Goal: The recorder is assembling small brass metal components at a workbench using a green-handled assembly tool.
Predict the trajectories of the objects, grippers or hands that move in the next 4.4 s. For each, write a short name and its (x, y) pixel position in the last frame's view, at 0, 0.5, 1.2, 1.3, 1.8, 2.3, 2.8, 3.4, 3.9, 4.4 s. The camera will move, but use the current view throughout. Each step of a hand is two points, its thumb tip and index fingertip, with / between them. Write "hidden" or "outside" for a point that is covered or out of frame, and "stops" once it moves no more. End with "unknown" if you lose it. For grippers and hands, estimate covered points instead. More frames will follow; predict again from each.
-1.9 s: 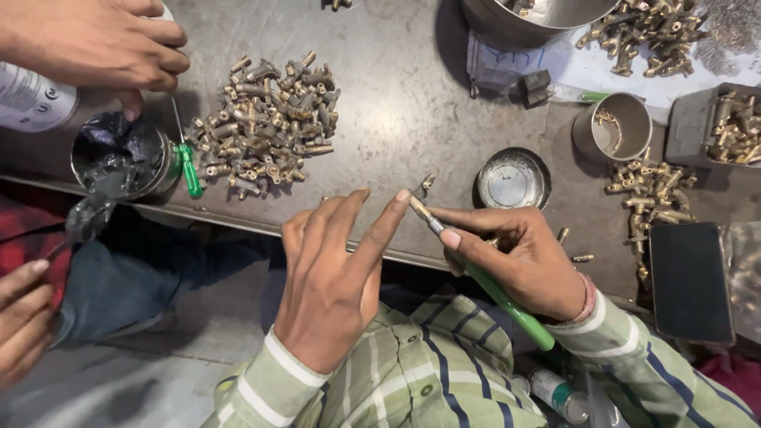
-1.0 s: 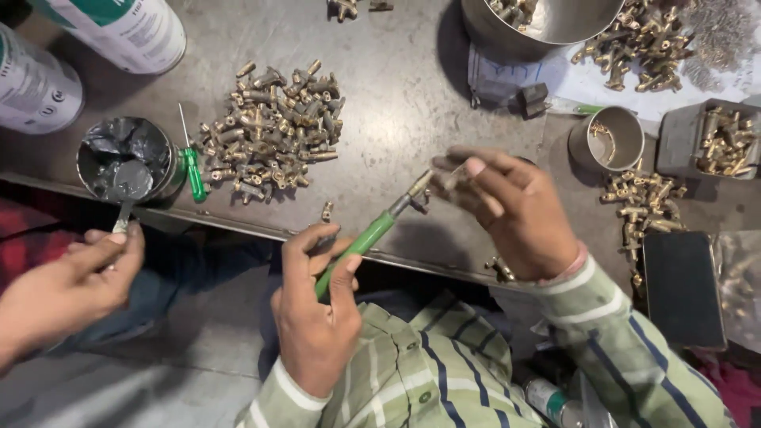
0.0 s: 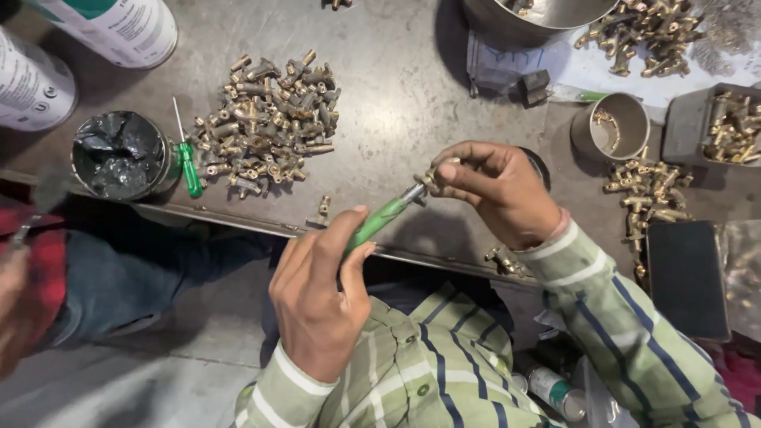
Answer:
green-handled assembly tool: (376, 224) (386, 237) (386, 236) (388, 238) (398, 237) (390, 237) (374, 230) (292, 253) (368, 225) (320, 296)
brass valve body: (438, 176) (443, 174) (449, 174) (457, 185) (507, 124) (451, 189) hidden hidden hidden hidden
brass valve body: hidden hidden hidden hidden hidden hidden hidden (325, 126) (414, 184) (351, 252)
left hand: (357, 243)/(345, 206) (375, 235)/(364, 197) (384, 238)/(367, 197) (381, 248)/(365, 204) (382, 251)/(374, 213) (382, 250)/(377, 211) (375, 237)/(345, 194) (293, 260)/(261, 228) (364, 242)/(354, 197) (317, 302)/(297, 272)
right hand: (450, 170)/(438, 164) (458, 171)/(444, 163) (465, 169)/(437, 153) (487, 177)/(455, 167) (538, 116)/(514, 109) (462, 191)/(453, 176) outside (329, 132)/(331, 120) (420, 183)/(414, 176) (424, 179)/(406, 174)

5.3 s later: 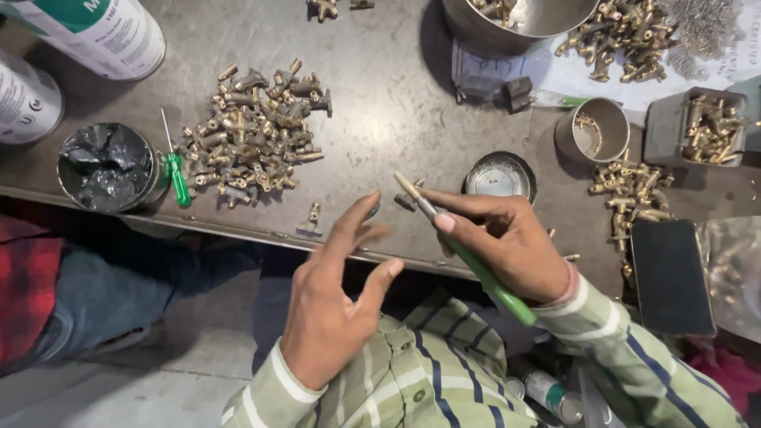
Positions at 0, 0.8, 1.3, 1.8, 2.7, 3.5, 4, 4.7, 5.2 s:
green-handled assembly tool: (478, 264) (486, 281) (359, 239) (380, 238) (375, 236) (377, 248) (383, 250) (370, 257) (366, 242)
brass valve body: hidden hidden (455, 176) (452, 185) (435, 183) (454, 166) (457, 196) (432, 199) (422, 195)
left hand: (395, 264)/(367, 192) (392, 259)/(397, 196) (341, 251)/(318, 219) (352, 246)/(340, 207) (359, 248)/(347, 218) (370, 259)/(350, 221) (371, 263)/(350, 230) (353, 266)/(337, 230) (344, 263)/(339, 240)
right hand: (443, 223)/(422, 198) (451, 232)/(425, 205) (470, 160)/(450, 149) (470, 181)/(444, 152) (454, 180)/(438, 170) (465, 160)/(435, 149) (510, 147)/(444, 174) (445, 201)/(435, 193) (444, 190)/(431, 178)

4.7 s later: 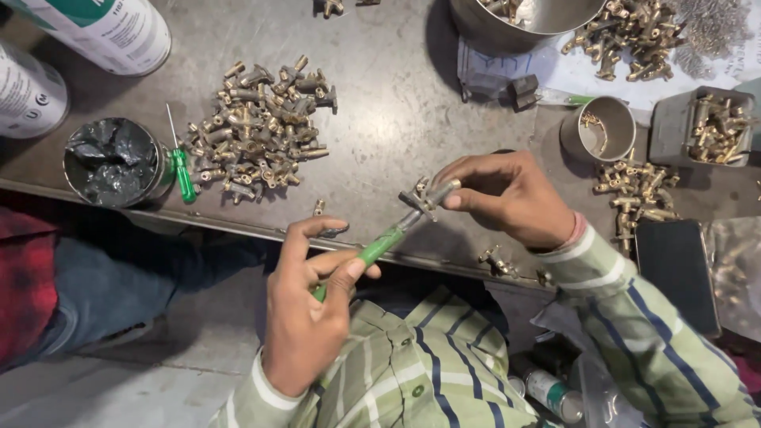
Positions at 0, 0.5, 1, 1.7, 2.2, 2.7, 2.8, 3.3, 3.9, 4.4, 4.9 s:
green-handled assembly tool: (372, 252) (369, 237) (365, 226) (312, 239) (292, 230) (283, 236) (282, 236) (384, 233) (357, 277) (344, 294) (407, 276)
brass valve body: (435, 196) (425, 192) (519, 67) hidden hidden hidden hidden hidden hidden hidden hidden
brass valve body: hidden hidden hidden hidden (304, 79) (296, 84) (307, 72) (442, 178) (397, 230) (390, 241) hidden
left hand: (355, 262)/(340, 225) (346, 257)/(341, 234) (361, 241)/(334, 203) (307, 254)/(276, 227) (286, 249)/(255, 224) (277, 253)/(244, 230) (277, 253)/(244, 227) (374, 245)/(364, 208) (348, 293)/(334, 245) (340, 305)/(321, 271) (395, 280)/(369, 230)
right hand: (448, 198)/(438, 190) (447, 187)/(434, 175) (539, 72)/(539, 58) (299, 37)/(308, 38) (296, 65)/(307, 61) (285, 67)/(286, 60) (310, 68)/(303, 57) (454, 176)/(434, 166) (402, 232)/(384, 222) (394, 242)/(385, 223) (416, 241)/(395, 235)

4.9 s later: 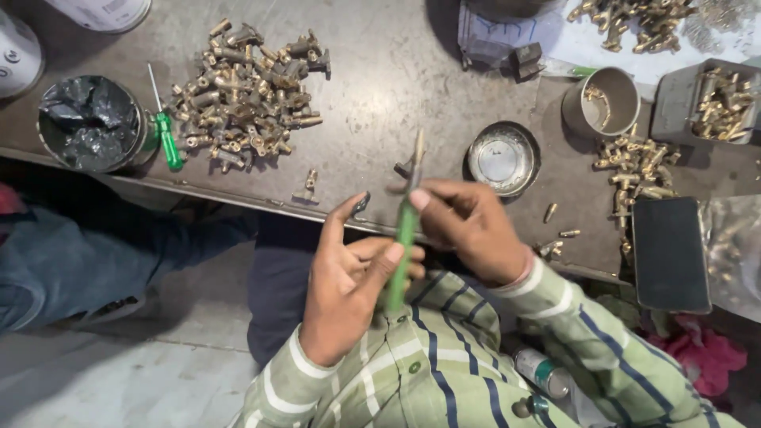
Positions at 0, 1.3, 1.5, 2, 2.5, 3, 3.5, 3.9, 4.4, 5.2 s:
green-handled assembly tool: (403, 244) (491, 262) (439, 226) (381, 206) (380, 210) (378, 225) (385, 214) (387, 207) (390, 215) (389, 221)
brass valve body: hidden hidden (479, 197) (464, 146) (439, 169) (445, 176) (434, 177) (434, 167) (440, 161) (456, 161)
left hand: (390, 247)/(363, 196) (397, 241)/(412, 175) (427, 251)/(382, 173) (360, 225)/(355, 195) (353, 220)/(352, 185) (360, 231)/(344, 191) (358, 239)/(365, 201) (358, 239)/(363, 191) (373, 218)/(364, 187) (379, 228)/(366, 186)
right hand: (413, 207)/(391, 202) (461, 219)/(430, 190) (437, 185)/(419, 169) (491, 124)/(468, 120) (455, 157)/(437, 151) (460, 175)/(448, 163) (445, 175)/(431, 166) (449, 162)/(437, 149) (458, 152)/(443, 141) (466, 148)/(442, 131)

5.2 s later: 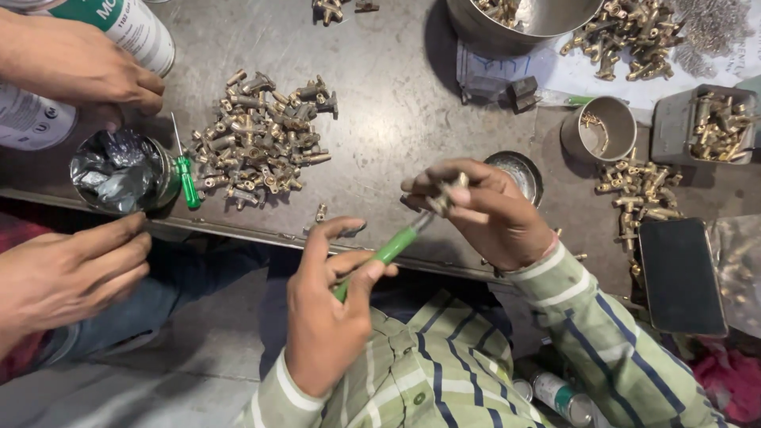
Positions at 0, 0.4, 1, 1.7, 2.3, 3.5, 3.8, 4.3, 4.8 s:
green-handled assembly tool: (383, 256) (359, 254) (468, 101) (301, 259) (314, 246) (342, 257) (345, 252) (339, 307) (354, 286)
brass valve body: (445, 196) (430, 200) (548, 15) hidden hidden hidden hidden hidden hidden
brass valve body: hidden hidden hidden (320, 110) (406, 144) (391, 197) (393, 197) (387, 254) (400, 225)
left hand: (373, 263)/(361, 223) (354, 263)/(335, 227) (453, 141)/(446, 59) (297, 273)/(270, 242) (306, 264)/(284, 233) (342, 264)/(328, 229) (344, 259)/(327, 220) (337, 309)/(317, 279) (343, 291)/(324, 255)
right hand: (453, 185)/(431, 169) (443, 209)/(428, 195) (489, 167)/(475, 163) (321, 115)/(340, 108) (421, 135)/(407, 126) (386, 210)/(378, 197) (389, 204)/(381, 191) (405, 229)/(386, 217) (402, 227)/(392, 205)

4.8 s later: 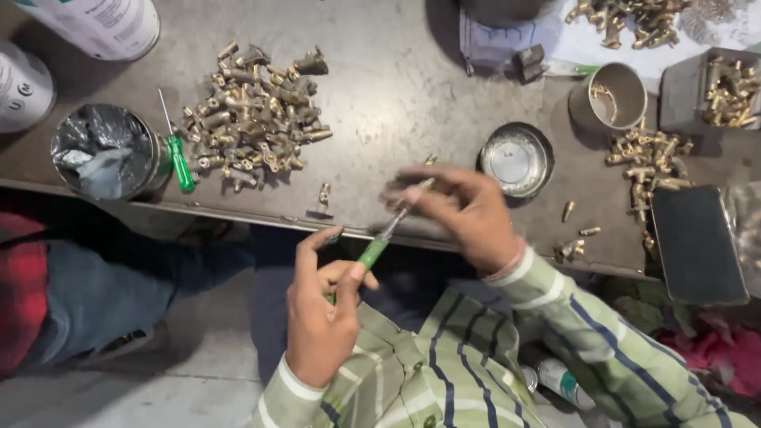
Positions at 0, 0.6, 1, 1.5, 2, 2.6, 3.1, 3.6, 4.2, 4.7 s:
green-handled assembly tool: (366, 259) (438, 225) (488, 243) (504, 251) (393, 201) (381, 223) (380, 223) (394, 208) (377, 227) (373, 234)
brass valve body: (413, 196) hidden hidden hidden (441, 166) (454, 161) (444, 169) (447, 181) (433, 184) (432, 175)
left hand: (355, 265)/(335, 227) (379, 215)/(358, 164) (406, 217)/(409, 141) (407, 215)/(422, 146) (396, 226)/(367, 190) (356, 234)/(344, 193) (361, 238)/(353, 200) (356, 236)/(363, 214) (359, 250)/(354, 220) (352, 246)/(336, 218)
right hand: (415, 197)/(403, 176) (427, 177)/(413, 169) (457, 196)/(431, 171) (466, 199)/(437, 177) (426, 174)/(409, 166) (468, 159)/(438, 136) (451, 169)/(436, 155) (459, 157)/(450, 173) (442, 167)/(430, 165) (453, 163)/(434, 162)

